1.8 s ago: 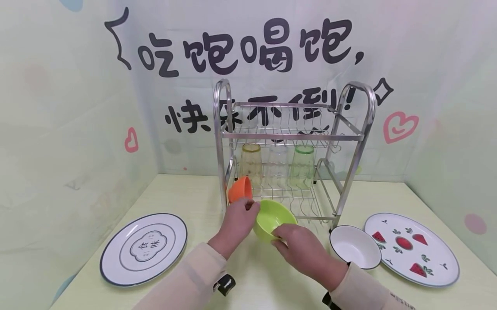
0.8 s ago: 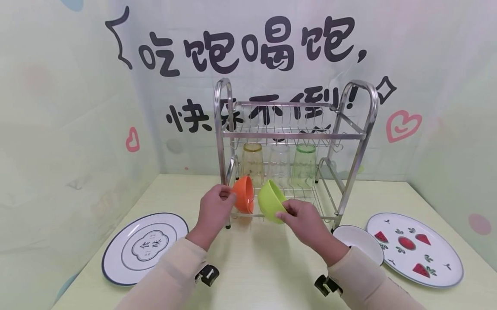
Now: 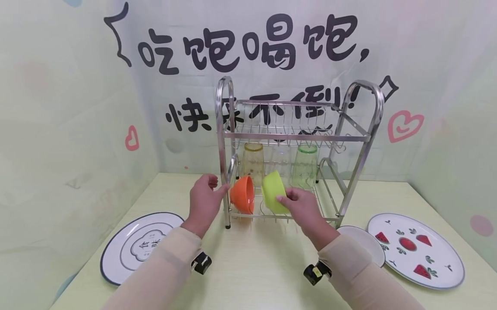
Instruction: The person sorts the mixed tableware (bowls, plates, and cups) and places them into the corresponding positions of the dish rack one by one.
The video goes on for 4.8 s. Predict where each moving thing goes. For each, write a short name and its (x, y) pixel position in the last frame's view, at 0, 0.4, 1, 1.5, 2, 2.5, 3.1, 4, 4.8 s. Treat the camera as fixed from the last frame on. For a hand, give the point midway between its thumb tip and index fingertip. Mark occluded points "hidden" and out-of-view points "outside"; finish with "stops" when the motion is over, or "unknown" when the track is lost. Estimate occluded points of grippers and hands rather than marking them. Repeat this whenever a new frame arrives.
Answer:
lime green bowl: (274, 192) (272, 189) (270, 190) (265, 193) stops
right hand: (271, 197) (267, 193) (264, 190) (260, 190) (259, 191) (257, 192) (259, 192) (260, 193) (274, 191)

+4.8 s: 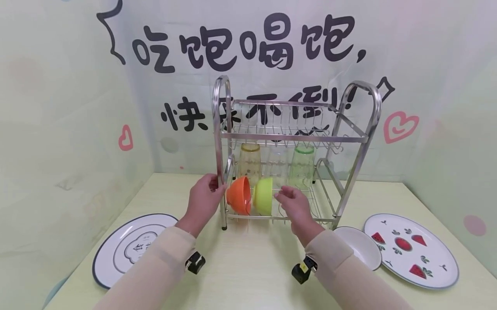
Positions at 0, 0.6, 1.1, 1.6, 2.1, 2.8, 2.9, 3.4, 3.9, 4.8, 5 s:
white bowl with dark rim: (358, 247) (358, 247) (358, 247) (358, 247) (358, 247) (358, 247) (363, 255) (361, 254) (357, 255) (324, 256) (318, 255)
left hand: (218, 183) (214, 187) (218, 196) (226, 206) (235, 218) (241, 228) (241, 229) (244, 232) (249, 238) (265, 233) (269, 232)
right hand: (271, 191) (291, 194) (311, 206) (331, 217) (342, 224) (342, 230) (341, 231) (341, 232) (336, 232) (306, 231) (300, 230)

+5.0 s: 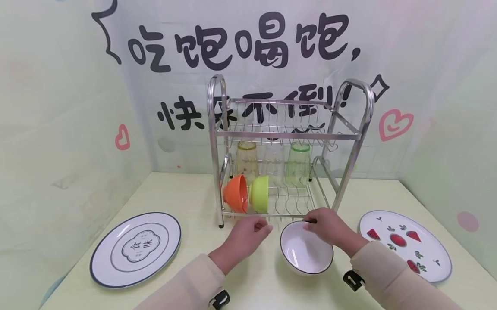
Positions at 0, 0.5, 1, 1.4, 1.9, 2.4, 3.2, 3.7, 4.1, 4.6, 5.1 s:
white bowl with dark rim: (307, 248) (295, 247) (290, 246) (286, 245) (279, 238) (274, 235) (276, 233) (275, 233) (277, 231) (286, 223) (291, 213)
left hand: (265, 229) (272, 232) (266, 232) (263, 229) (257, 226) (248, 225) (246, 222) (245, 221) (252, 217) (244, 202) (228, 192)
right hand: (296, 227) (284, 224) (279, 224) (276, 223) (276, 220) (269, 248) (273, 259) (273, 256) (274, 254) (281, 245) (287, 231)

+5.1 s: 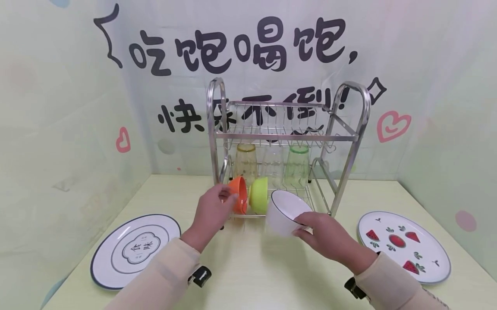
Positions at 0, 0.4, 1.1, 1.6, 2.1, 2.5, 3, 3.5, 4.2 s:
white bowl with dark rim: (289, 214) (290, 205) (292, 195) (294, 190) (289, 187) (286, 188) (283, 191) (281, 193) (280, 194)
left hand: (228, 193) (216, 185) (210, 174) (214, 170) (216, 174) stops
right hand: (286, 232) (292, 222) (294, 206) (292, 196) (286, 190) (282, 187) (278, 190) (276, 191) (275, 193)

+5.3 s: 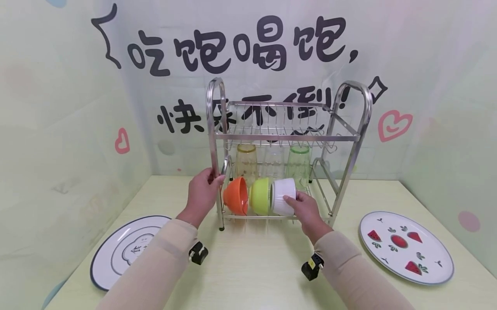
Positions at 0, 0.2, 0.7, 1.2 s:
left hand: (217, 177) (216, 177) (215, 179) (197, 183)

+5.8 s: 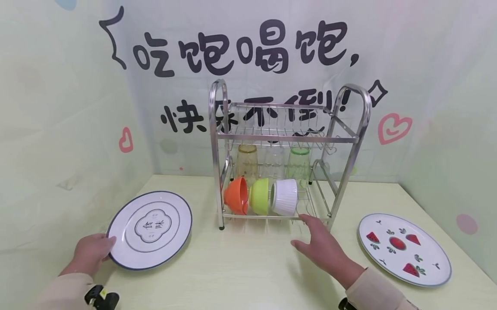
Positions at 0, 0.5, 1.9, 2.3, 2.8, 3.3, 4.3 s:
blue-rimmed plate with Chinese characters: (151, 228) (162, 211) (209, 203) (230, 203) (252, 201) (263, 196) (278, 189)
left hand: (106, 238) (117, 218) (164, 199) (184, 196) (205, 191) (215, 186) (229, 182)
right hand: (290, 228) (288, 226) (263, 219) (260, 211) (268, 206) (279, 199) (296, 189)

